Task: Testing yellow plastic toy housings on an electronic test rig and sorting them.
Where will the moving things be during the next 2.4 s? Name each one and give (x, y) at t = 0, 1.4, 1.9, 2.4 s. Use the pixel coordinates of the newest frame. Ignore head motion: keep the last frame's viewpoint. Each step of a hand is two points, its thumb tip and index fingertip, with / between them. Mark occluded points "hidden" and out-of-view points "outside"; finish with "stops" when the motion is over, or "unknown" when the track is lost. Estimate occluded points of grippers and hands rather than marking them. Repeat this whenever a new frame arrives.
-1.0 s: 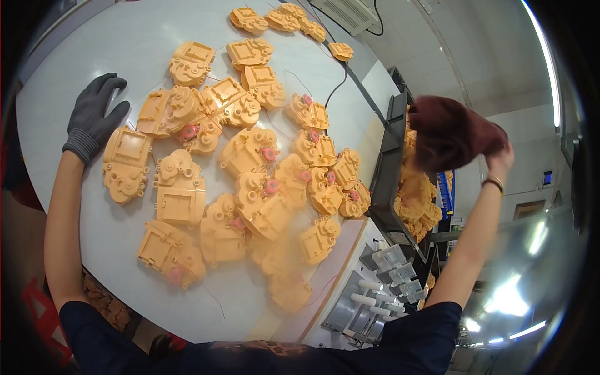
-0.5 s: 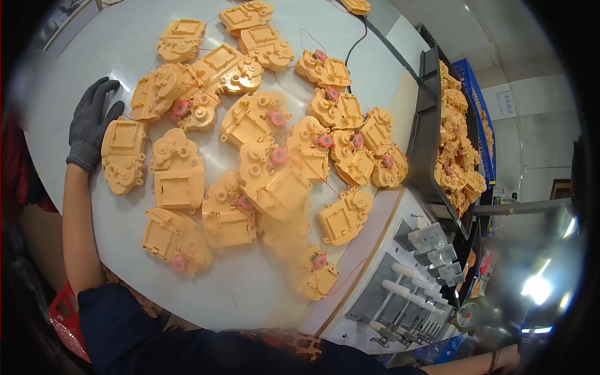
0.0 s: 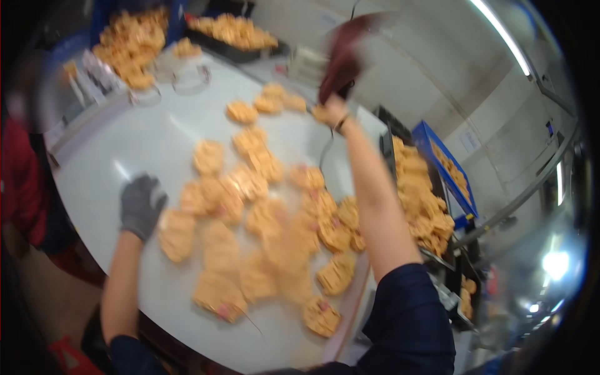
maroon cloth: (345, 56) (511, 236) (342, 121) (385, 138)
right hand: (330, 126)/(330, 122) (538, 204)/(542, 198) (348, 149)/(347, 144) (444, 116)/(431, 112)

